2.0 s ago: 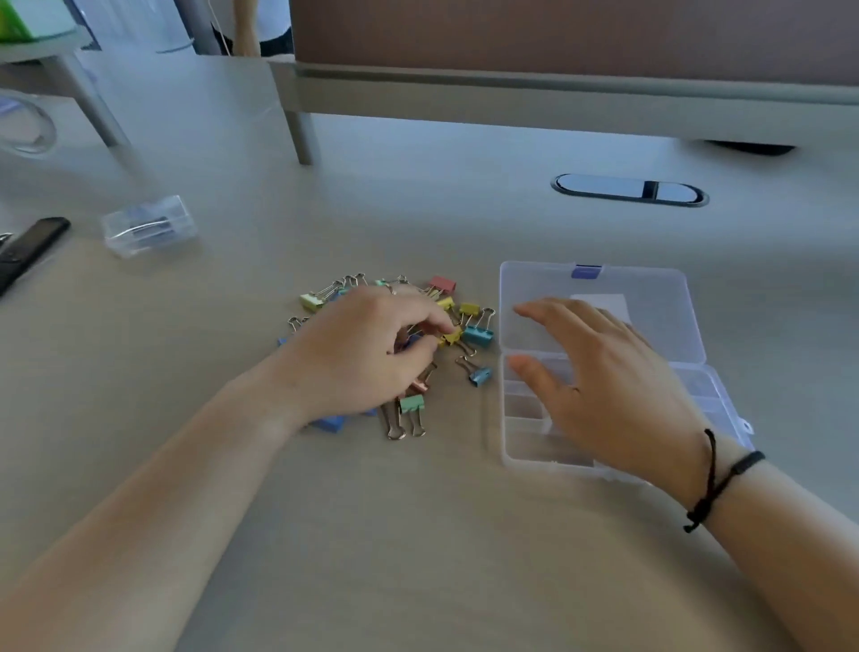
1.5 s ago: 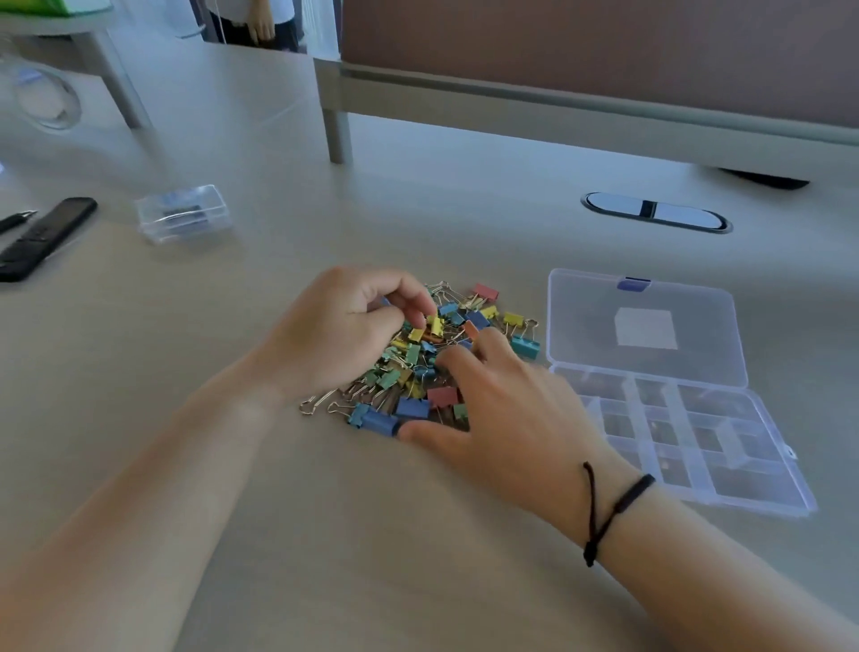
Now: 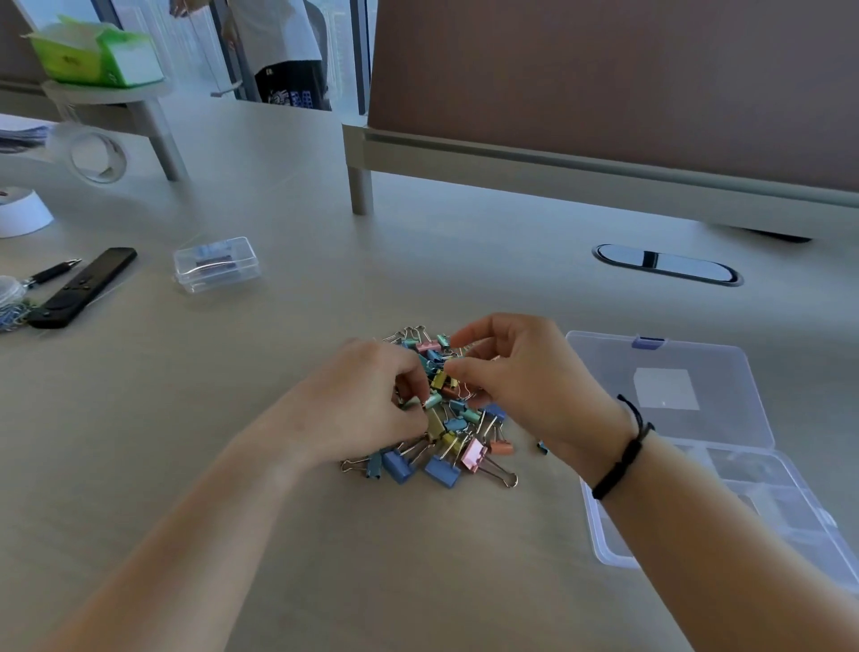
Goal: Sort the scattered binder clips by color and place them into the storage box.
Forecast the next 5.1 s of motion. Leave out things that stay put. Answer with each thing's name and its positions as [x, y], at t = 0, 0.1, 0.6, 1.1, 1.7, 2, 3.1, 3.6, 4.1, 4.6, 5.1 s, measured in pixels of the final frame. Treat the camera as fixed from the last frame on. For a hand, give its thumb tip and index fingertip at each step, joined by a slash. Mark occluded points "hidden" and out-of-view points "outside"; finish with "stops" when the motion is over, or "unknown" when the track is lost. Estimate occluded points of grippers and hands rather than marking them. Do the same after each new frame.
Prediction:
small green binder clip: hidden hidden hidden hidden hidden hidden hidden hidden [736, 417] [737, 468] [717, 488]
small green binder clip: hidden hidden hidden hidden hidden hidden hidden hidden [805, 427] [809, 476] [809, 488]
small yellow binder clip: hidden hidden hidden hidden [446, 328] [394, 321] hidden hidden hidden hidden hidden
left hand: [420, 406]/[428, 403] [414, 380]/[421, 376] [416, 409]/[418, 387] [416, 404]/[413, 391] [377, 321]/[374, 343] [380, 334]/[382, 339] [386, 378]/[376, 377] [402, 378]/[392, 379] [605, 423]/[598, 417] [706, 469]/[682, 463] [709, 488]/[695, 480]
right hand: [445, 365]/[448, 349] [459, 356]/[453, 345] [438, 364]/[463, 360] [425, 368]/[429, 356] [430, 330]/[443, 342] [386, 325]/[399, 331] [378, 403]/[384, 387] [429, 378]/[430, 364] [713, 416]/[724, 407] [716, 466]/[732, 453] [705, 488]/[712, 483]

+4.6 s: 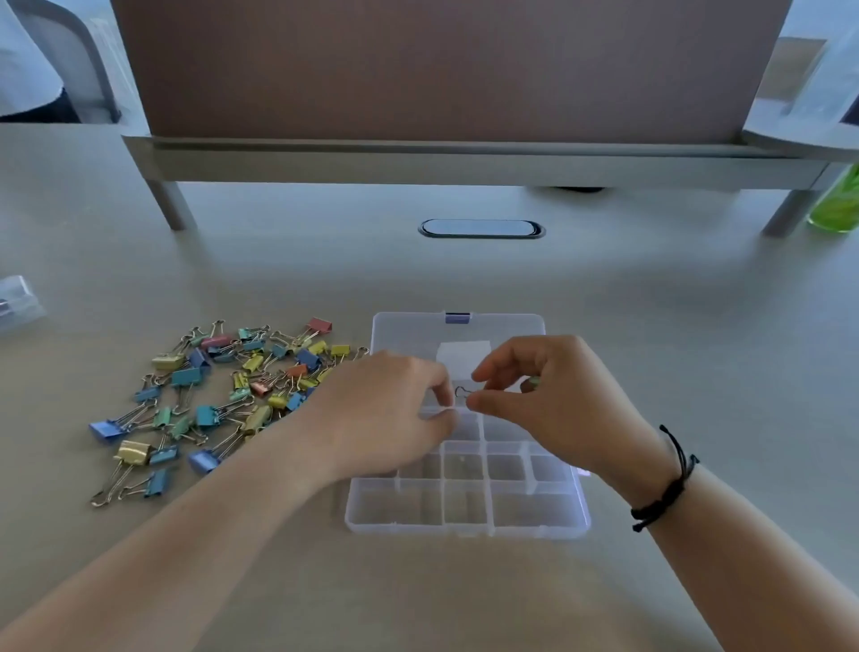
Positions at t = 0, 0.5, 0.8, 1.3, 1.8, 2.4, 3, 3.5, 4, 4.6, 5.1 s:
small green binder clip: [468, 393] [457, 414] [444, 423] [447, 432] [461, 426] stops
small green binder clip: [529, 384] [522, 394] [517, 400] hidden hidden [518, 381] [451, 411] [450, 437] [447, 435] [449, 429] [439, 438]
left hand: [464, 401]/[455, 401] [462, 417]/[459, 413] [461, 433]/[448, 421] [452, 424]/[443, 426] [452, 422]/[439, 422] [455, 370]/[456, 361] [464, 423]/[453, 413] [457, 436]/[450, 434] [453, 437]/[441, 432] [465, 434]/[442, 422] [442, 327]/[466, 384]
right hand: [465, 396]/[474, 381] [452, 417]/[459, 411] [449, 426]/[457, 421] [446, 431]/[448, 430] [456, 427]/[455, 414] [489, 314]/[479, 303] [464, 421]/[450, 407] [454, 433]/[456, 430] [449, 431]/[467, 422] [453, 429]/[456, 424] [426, 414]/[428, 391]

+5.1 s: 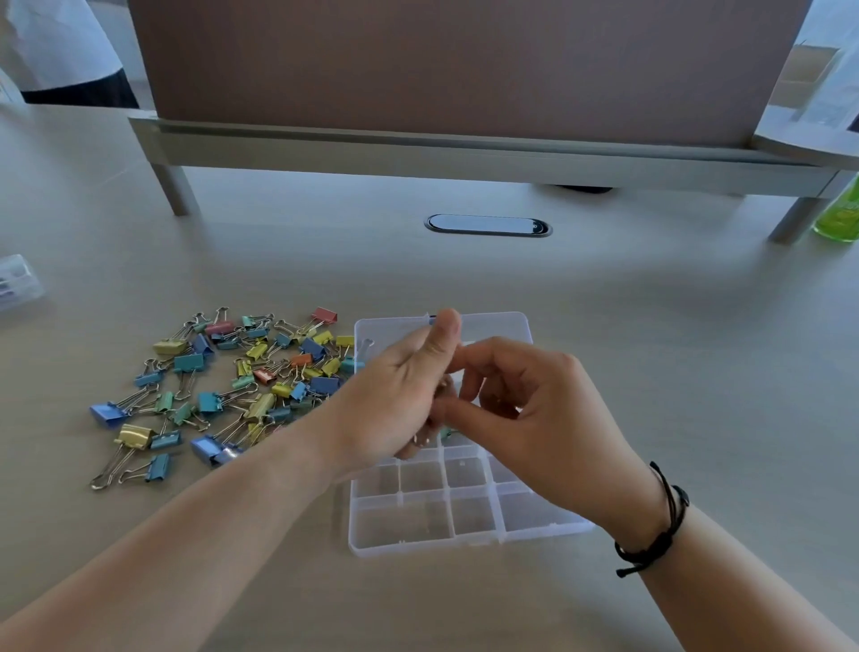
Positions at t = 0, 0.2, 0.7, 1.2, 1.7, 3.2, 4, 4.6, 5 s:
small yellow binder clip: hidden hidden [468, 380] [486, 366] [462, 415] [468, 435] stops
small mint binder clip: hidden hidden hidden hidden hidden [451, 371] [460, 424] [457, 427] [445, 437]
left hand: [455, 317]/[475, 377] [470, 326]/[480, 380] [468, 384]/[471, 382] [484, 401]/[471, 382] [462, 419]/[462, 421] [447, 384]/[470, 378] [454, 428]/[453, 425] [455, 426]/[452, 425] [433, 304]/[457, 316]
right hand: [435, 405]/[438, 382] [443, 404]/[442, 406] [470, 390]/[481, 388] [478, 378]/[484, 364] [466, 418]/[471, 427] [463, 388]/[468, 390] [475, 426]/[471, 434] [467, 436]/[459, 443] [450, 400]/[442, 359]

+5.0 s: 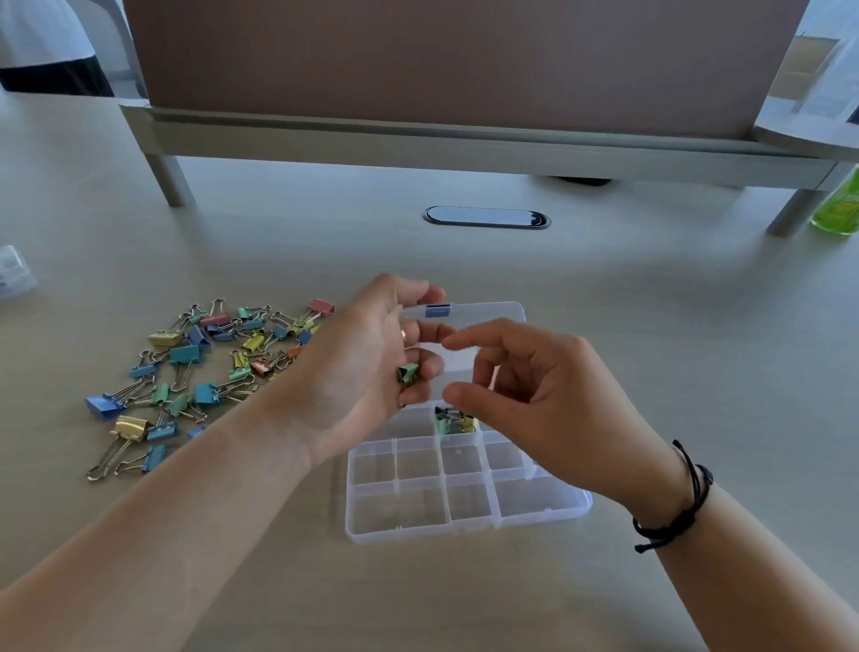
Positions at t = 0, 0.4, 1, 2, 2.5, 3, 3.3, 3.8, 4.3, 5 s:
small light green binder clip: [409, 374] [438, 395] [436, 391] [464, 383] [451, 422] [448, 426] [453, 420] [444, 426] stops
left hand: [431, 294]/[455, 306] [452, 306]/[489, 290] [443, 304]/[488, 293] [444, 317]/[468, 334] [443, 421]/[449, 415] [465, 442]/[455, 425] [465, 440]/[452, 428] [439, 422]/[454, 429] [455, 413]/[451, 421] [447, 417]/[449, 428]
right hand: [448, 390]/[440, 349] [440, 405]/[446, 397] [442, 403]/[431, 383] [475, 394]/[470, 387] [463, 420]/[451, 421] [460, 428]/[445, 423] [465, 425]/[446, 429] [450, 427]/[444, 431] [455, 428]/[447, 434] [439, 430]/[442, 430]

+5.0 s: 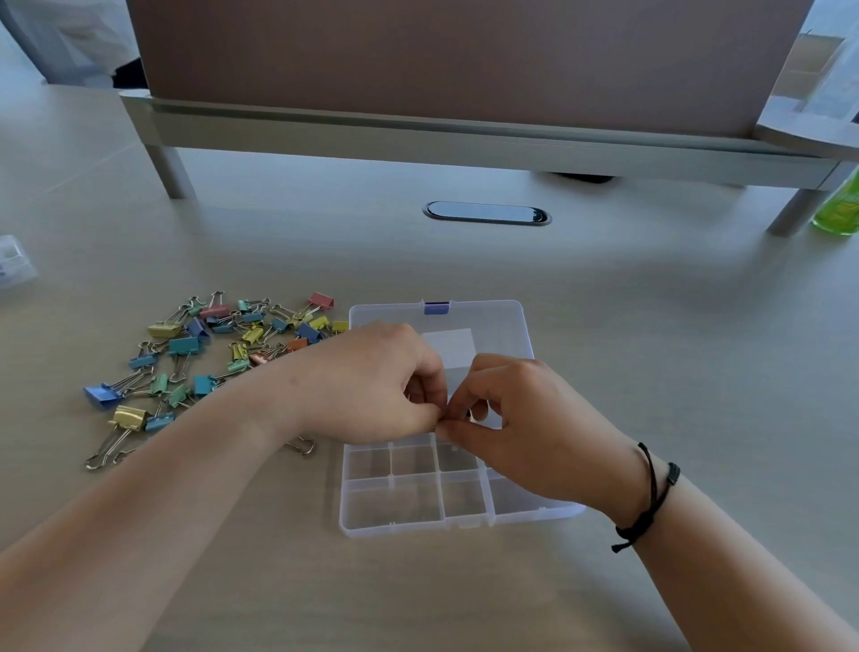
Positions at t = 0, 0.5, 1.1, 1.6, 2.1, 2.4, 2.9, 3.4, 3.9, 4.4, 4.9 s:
clear plastic compartment box: [451, 418] [451, 418] [459, 421] [463, 422] [463, 421] [464, 418] [463, 418] [466, 418] [470, 420] [467, 410] [467, 410]
small light green binder clip: [446, 421] [449, 419] [454, 424] [456, 423] [458, 423] [455, 418] [455, 413] [454, 412] [470, 407] [487, 402] [470, 417]
left hand: [445, 411]/[447, 421] [441, 428]/[439, 432] [447, 426]/[458, 423] [452, 432]/[453, 438] [460, 434]/[463, 435] [458, 432]/[460, 434] [459, 433]/[461, 429] [455, 425]/[463, 430] [458, 428]/[463, 431] stops
right hand: [436, 423]/[439, 424] [454, 426]/[447, 429] [463, 421]/[459, 421] [468, 417]/[465, 427] [470, 412]/[459, 425] [469, 409]/[451, 422] [474, 417]/[458, 430] [475, 407]/[469, 418] [474, 407]/[463, 424] [495, 392]/[483, 392] [485, 402]/[460, 407]

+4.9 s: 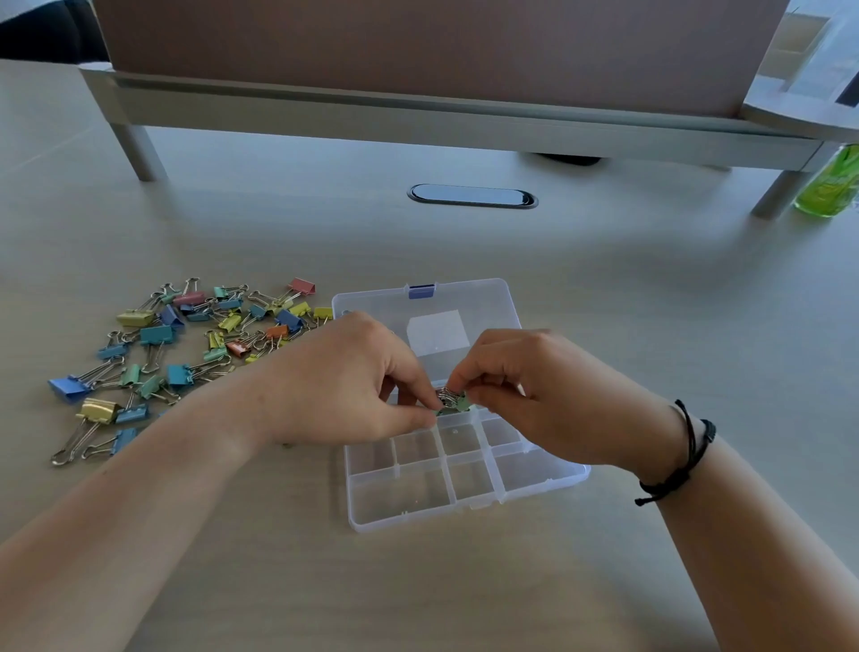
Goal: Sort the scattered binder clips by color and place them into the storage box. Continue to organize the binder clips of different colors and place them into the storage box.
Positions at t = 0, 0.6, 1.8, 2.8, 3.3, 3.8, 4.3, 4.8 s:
left hand: [441, 420]/[447, 412] [436, 422]/[438, 416] [445, 406]/[441, 416] [422, 395]/[441, 383] [163, 303]/[176, 278] [157, 330]/[163, 310] [135, 353]/[150, 329] [128, 393]/[109, 353]
right hand: [470, 387]/[445, 393] [456, 387]/[437, 395] [467, 402]/[441, 410] [449, 409]/[445, 409] [249, 347]/[249, 318] [196, 303]/[185, 282] [194, 316]/[194, 319] [169, 372]/[173, 331]

